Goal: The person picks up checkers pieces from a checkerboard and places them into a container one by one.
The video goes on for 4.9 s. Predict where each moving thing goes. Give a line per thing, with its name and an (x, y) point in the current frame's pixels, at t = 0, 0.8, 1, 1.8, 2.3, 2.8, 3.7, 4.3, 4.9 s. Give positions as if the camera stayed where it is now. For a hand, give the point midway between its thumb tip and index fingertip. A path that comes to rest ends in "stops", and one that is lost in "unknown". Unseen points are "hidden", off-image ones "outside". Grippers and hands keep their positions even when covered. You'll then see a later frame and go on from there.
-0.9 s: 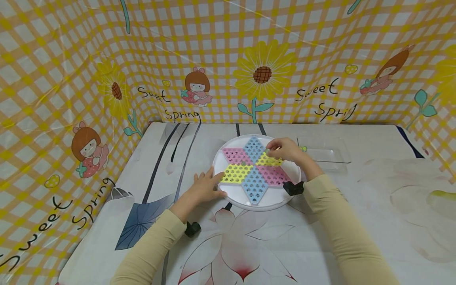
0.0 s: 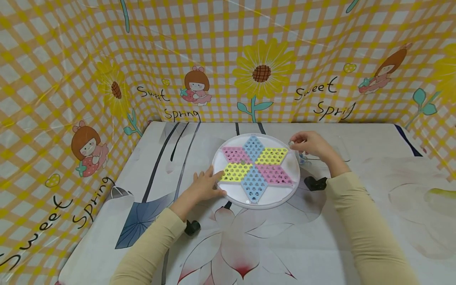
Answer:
pale green glass marble: (291, 144) (308, 146) (310, 148) (314, 150) hidden hidden (304, 154) stops
right hand: (301, 144) (316, 146) (318, 147) (323, 149) (317, 145) (299, 145) (273, 150) (259, 156) (254, 162)

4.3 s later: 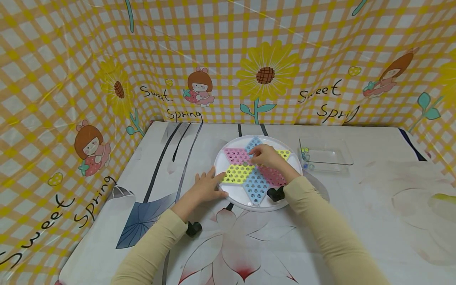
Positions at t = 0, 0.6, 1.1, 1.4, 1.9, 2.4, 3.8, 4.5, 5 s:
pale green glass marble: (245, 163) (245, 164) (245, 163) (246, 162) (249, 159) (255, 155) (289, 146) (305, 147) (314, 150)
right hand: (262, 157) (257, 164) (258, 167) (259, 165) (263, 160) (267, 157) (299, 147) (314, 148) (323, 150)

